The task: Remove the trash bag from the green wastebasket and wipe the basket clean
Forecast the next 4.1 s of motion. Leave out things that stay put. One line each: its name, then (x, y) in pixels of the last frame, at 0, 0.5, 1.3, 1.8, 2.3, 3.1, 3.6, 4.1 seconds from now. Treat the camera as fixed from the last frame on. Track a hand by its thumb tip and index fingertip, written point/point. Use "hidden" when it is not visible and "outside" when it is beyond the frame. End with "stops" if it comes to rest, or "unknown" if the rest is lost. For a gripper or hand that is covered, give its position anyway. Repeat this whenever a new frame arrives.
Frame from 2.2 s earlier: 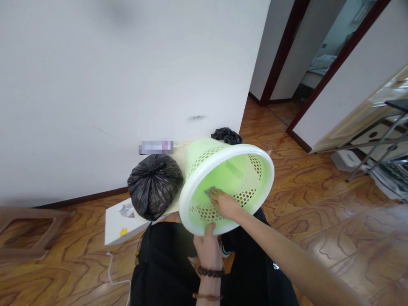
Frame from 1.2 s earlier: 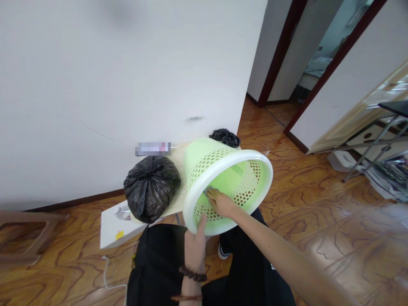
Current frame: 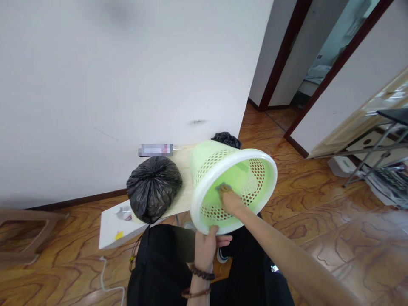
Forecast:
green plastic wastebasket: (231, 187) (229, 187) (230, 187) (225, 186) (220, 184) (226, 186) stops
small gray cleaning cloth: (222, 188) (206, 195) (207, 196) (223, 187) (219, 185) (221, 186) (211, 191) (207, 192)
left hand: (220, 226)/(217, 223) (220, 226)/(217, 222) (221, 225)/(217, 221) (208, 223)/(207, 222) (209, 222)/(209, 221) (215, 223)/(213, 221) (218, 222)/(214, 220) (219, 222)/(216, 219)
right hand: (222, 197)/(218, 188) (211, 200)/(206, 191) (211, 198)/(206, 192) (223, 196)/(218, 187) (215, 197)/(212, 189) (219, 199)/(215, 189) (213, 197)/(210, 189) (209, 202)/(205, 192)

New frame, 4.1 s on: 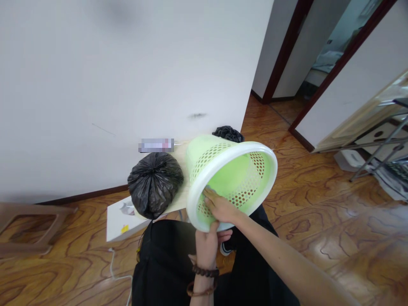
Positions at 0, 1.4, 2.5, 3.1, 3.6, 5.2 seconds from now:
green plastic wastebasket: (229, 182) (215, 171) (214, 170) (207, 173) (211, 177) (217, 184)
small gray cleaning cloth: (208, 190) (197, 183) (213, 182) (209, 182) (202, 186) (196, 191)
left hand: (221, 220)/(218, 217) (207, 211)/(207, 208) (212, 212)/(211, 207) (206, 216)/(205, 212) (208, 216)/(205, 211) (210, 223)/(206, 216)
right hand: (210, 200)/(206, 190) (200, 188)/(197, 181) (212, 191)/(208, 183) (210, 191)/(205, 185) (204, 193)/(200, 187) (202, 197)/(198, 193)

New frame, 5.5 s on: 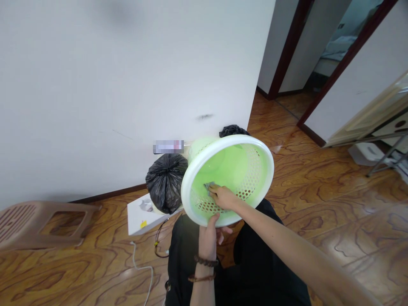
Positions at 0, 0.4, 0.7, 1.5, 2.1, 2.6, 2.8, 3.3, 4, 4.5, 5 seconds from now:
green plastic wastebasket: (226, 178) (225, 177) (227, 179) (218, 177) (221, 177) (226, 177) (232, 176) (233, 177) (227, 176) stops
small gray cleaning cloth: (209, 186) (214, 187) (218, 186) (222, 176) (223, 175) (230, 169) (221, 178) (216, 181) (228, 175) (232, 170) (233, 169)
right hand: (212, 192)/(207, 188) (217, 195)/(212, 190) (215, 193)/(211, 189) (219, 185)/(216, 181) (225, 180)/(221, 175) (230, 178)/(226, 170) (223, 183)/(221, 175) (218, 187)/(216, 179) (227, 186)/(224, 176) (231, 184)/(227, 174) (231, 184)/(228, 174)

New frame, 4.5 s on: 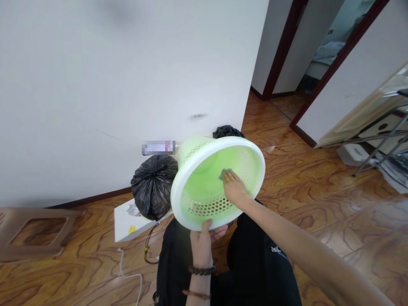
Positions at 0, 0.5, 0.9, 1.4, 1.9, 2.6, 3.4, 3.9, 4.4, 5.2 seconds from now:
small gray cleaning cloth: (224, 174) (225, 173) (221, 180) (222, 178) (204, 189) (207, 189) (207, 189) (207, 189) (222, 179) (216, 184)
right hand: (223, 189)/(219, 179) (223, 189)/(221, 178) (221, 194)/(216, 183) (219, 193)/(216, 182) (211, 196)/(208, 186) (210, 200)/(206, 189) (210, 200)/(205, 190) (210, 200)/(205, 190) (220, 192)/(217, 182) (218, 198)/(214, 185)

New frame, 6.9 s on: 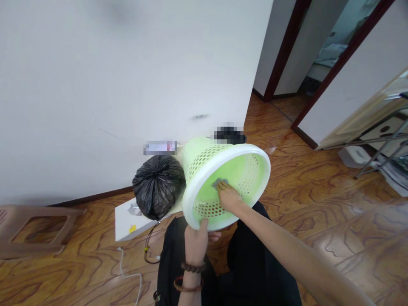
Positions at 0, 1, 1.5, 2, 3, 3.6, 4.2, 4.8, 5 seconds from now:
small gray cleaning cloth: (219, 184) (222, 178) (217, 182) (213, 186) (216, 183) (215, 187) (209, 189) (204, 192) (227, 173)
left hand: (209, 217)/(208, 216) (214, 219)/(208, 211) (217, 218)/(212, 210) (217, 219)/(213, 212) (219, 219)/(218, 215) (223, 221)/(217, 215) (224, 222)/(217, 214) (220, 220)/(217, 214) (218, 219)/(217, 216)
right hand: (221, 196)/(217, 184) (220, 192)/(216, 183) (217, 193)/(214, 184) (219, 194)/(211, 187) (216, 191)/(212, 187) (217, 191)/(211, 185) (205, 195)/(198, 191) (210, 198)/(203, 193) (228, 184)/(224, 178)

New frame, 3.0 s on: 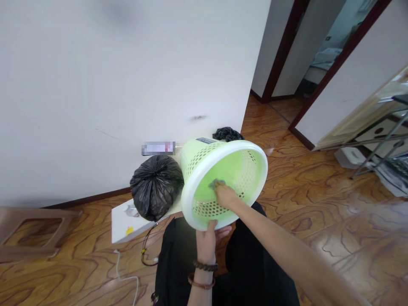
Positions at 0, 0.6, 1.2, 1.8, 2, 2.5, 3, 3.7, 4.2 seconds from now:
small gray cleaning cloth: (215, 184) (214, 187) (209, 190) (203, 193) (226, 173) (224, 176) (221, 181) (224, 179) (227, 175)
left hand: (219, 219)/(217, 216) (222, 222)/(216, 216) (223, 222)/(216, 215) (219, 220)/(216, 214) (217, 219)/(216, 217) (216, 219)/(216, 217) (226, 218)/(221, 211) (210, 215)/(206, 214) (214, 219)/(210, 217)
right hand: (215, 191)/(212, 188) (216, 191)/(211, 186) (204, 196)/(197, 192) (209, 199)/(202, 193) (227, 185)/(223, 179) (226, 184)/(221, 179) (225, 189)/(218, 183) (227, 185)/(222, 181) (226, 186)/(222, 181)

